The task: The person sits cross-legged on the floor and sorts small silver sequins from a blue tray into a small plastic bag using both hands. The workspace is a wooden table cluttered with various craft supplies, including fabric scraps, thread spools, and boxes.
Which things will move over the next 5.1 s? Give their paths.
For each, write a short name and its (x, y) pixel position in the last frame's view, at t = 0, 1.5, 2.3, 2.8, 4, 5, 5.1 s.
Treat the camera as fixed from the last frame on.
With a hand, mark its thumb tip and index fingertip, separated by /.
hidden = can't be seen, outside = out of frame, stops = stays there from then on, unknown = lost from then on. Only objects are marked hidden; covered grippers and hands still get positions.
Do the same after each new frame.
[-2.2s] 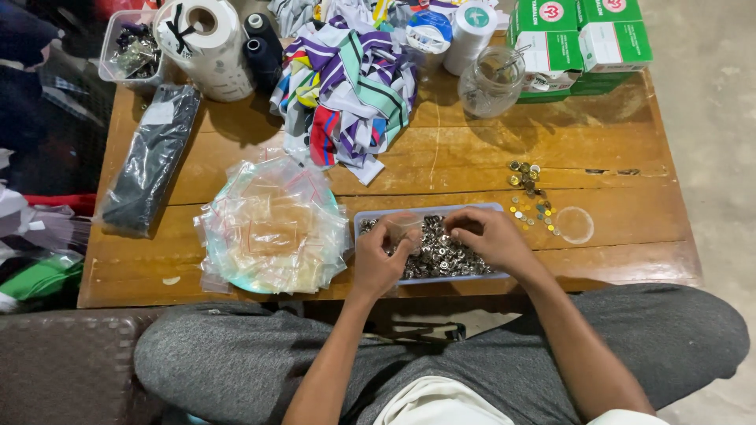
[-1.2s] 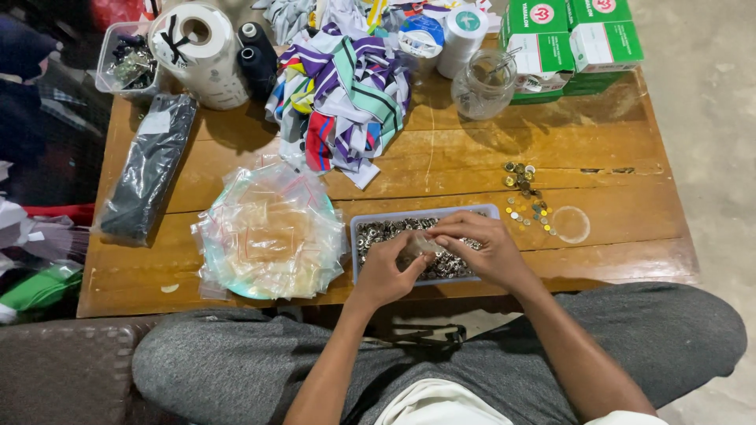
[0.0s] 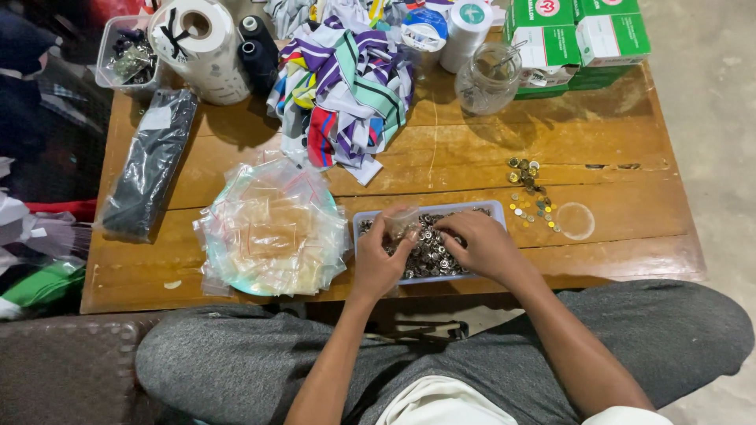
small clear plastic bag: (400, 222) (402, 228) (397, 224) (419, 235) (408, 229) stops
left hand: (417, 237)/(407, 208) (420, 235)/(418, 219) (413, 233)/(401, 211) (422, 248)/(424, 225) (426, 239)/(413, 223) (421, 236)/(407, 228) (420, 235)/(406, 228)
right hand: (443, 238)/(436, 228) (450, 218)/(441, 213) (440, 237)/(434, 228) (438, 226)/(430, 221) (444, 229)/(432, 221) (448, 233)/(437, 220) (442, 235)/(432, 224)

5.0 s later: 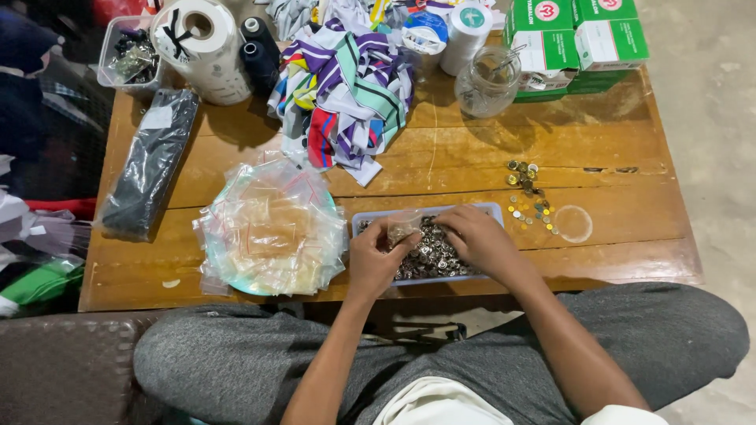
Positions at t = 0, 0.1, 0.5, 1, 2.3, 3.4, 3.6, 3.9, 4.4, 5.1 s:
small clear plastic bag: (403, 228) (403, 228) (400, 227) (396, 229) (383, 225) (391, 227) (398, 230) (415, 236) (402, 231) (398, 229)
left hand: (420, 237)/(406, 228) (419, 236)/(405, 229) (412, 232)/(400, 228) (418, 230)/(404, 223) (397, 221)/(394, 211) (401, 228)/(400, 215) (410, 233)/(408, 220) (422, 249)/(424, 235) (410, 237)/(409, 234) (413, 231)/(413, 224)
right hand: (447, 234)/(436, 221) (441, 236)/(431, 225) (437, 242)/(435, 233) (433, 240)/(431, 231) (419, 245)/(413, 234) (424, 244)/(415, 235) (432, 238)/(427, 227) (434, 232)/(425, 223) (431, 240)/(424, 227) (438, 233)/(432, 223)

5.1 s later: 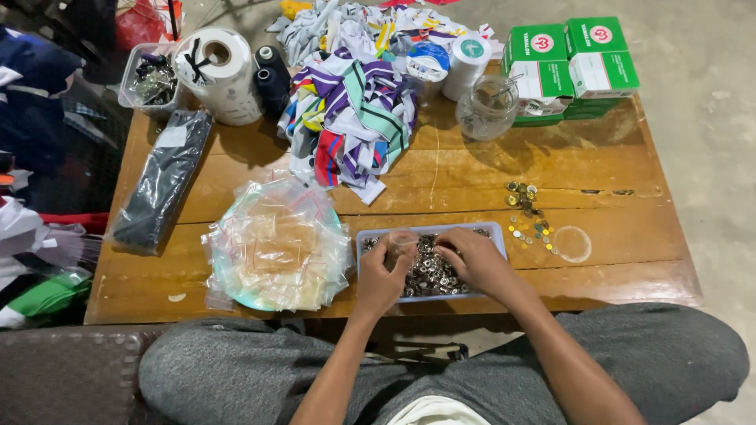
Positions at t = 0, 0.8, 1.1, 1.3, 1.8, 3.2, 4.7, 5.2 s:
right hand: (439, 251)/(433, 242) (439, 254)/(436, 244) (438, 256)/(437, 245) (439, 242)/(435, 233) (431, 259)/(429, 249) (451, 249)/(445, 236) (428, 266)/(427, 255) (441, 253)/(430, 247)

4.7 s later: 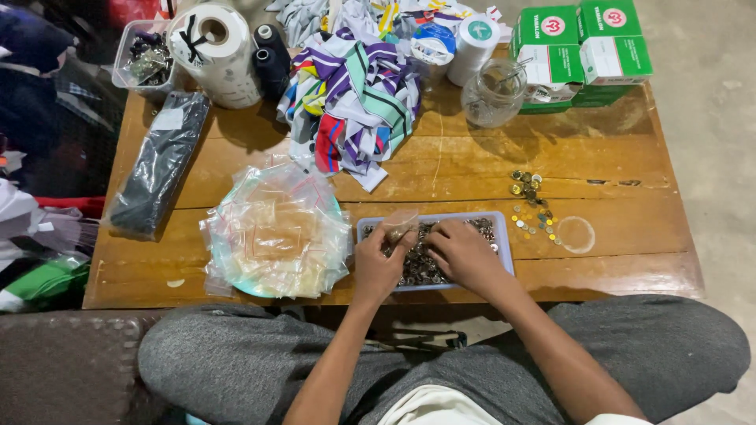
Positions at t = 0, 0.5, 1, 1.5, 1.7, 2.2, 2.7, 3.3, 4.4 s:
small clear plastic bag: (400, 228) (405, 232) (403, 235) (420, 246) (415, 240) (401, 229) stops
left hand: (414, 232)/(405, 225) (422, 238)/(408, 225) (420, 237)/(410, 228) (432, 261)/(429, 237) (432, 256)/(422, 238) (423, 240)/(408, 227) (425, 243)/(407, 227) (421, 238)/(412, 234) (423, 241)/(411, 221)
right hand: (431, 255)/(429, 243) (444, 242)/(433, 235) (438, 247)/(432, 233) (435, 241)/(431, 233) (449, 227)/(440, 221) (450, 252)/(439, 242) (457, 244)/(446, 230) (452, 234)/(447, 222) (453, 240)/(441, 233)

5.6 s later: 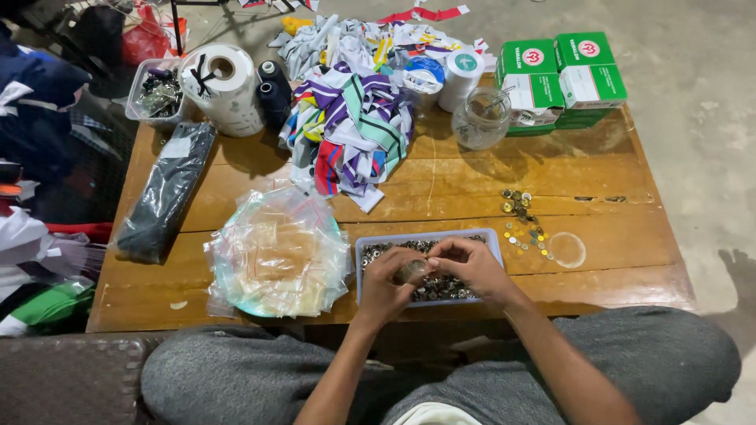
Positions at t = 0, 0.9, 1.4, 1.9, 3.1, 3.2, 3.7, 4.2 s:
small clear plastic bag: (412, 270) (413, 272) (419, 262) (408, 249) (403, 252) stops
left hand: (431, 272)/(428, 261) (431, 274)/(426, 261) (430, 276)/(424, 251) (425, 260)/(409, 260) (417, 253)/(411, 245) (420, 258)/(409, 246) (413, 252)/(407, 244) (415, 251)/(405, 246)

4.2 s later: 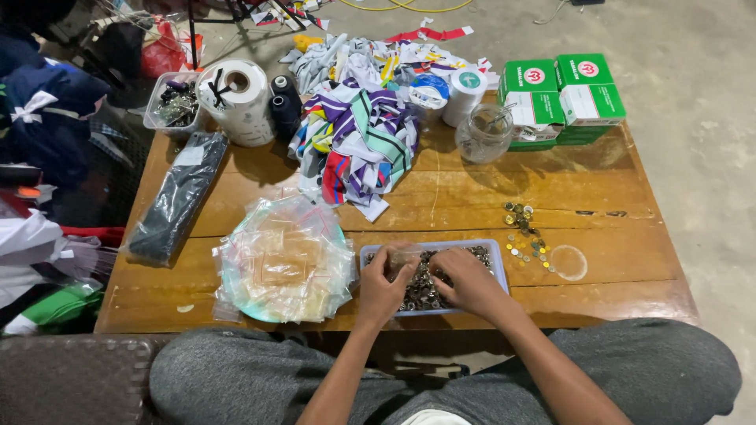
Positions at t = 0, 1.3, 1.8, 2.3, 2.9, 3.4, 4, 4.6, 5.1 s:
left hand: (419, 257)/(409, 253) (418, 258)/(413, 258) (429, 273)/(423, 260) (422, 268)/(426, 259) (423, 266)/(411, 245) (426, 266)/(413, 269) (408, 254)/(405, 256) stops
right hand: (433, 280)/(433, 271) (437, 271)/(434, 266) (442, 259)/(441, 249) (442, 256)/(436, 250) (437, 281)/(435, 277) (443, 278)/(433, 267) (454, 264)/(444, 252) (449, 269)/(448, 261) (448, 272)/(445, 262)

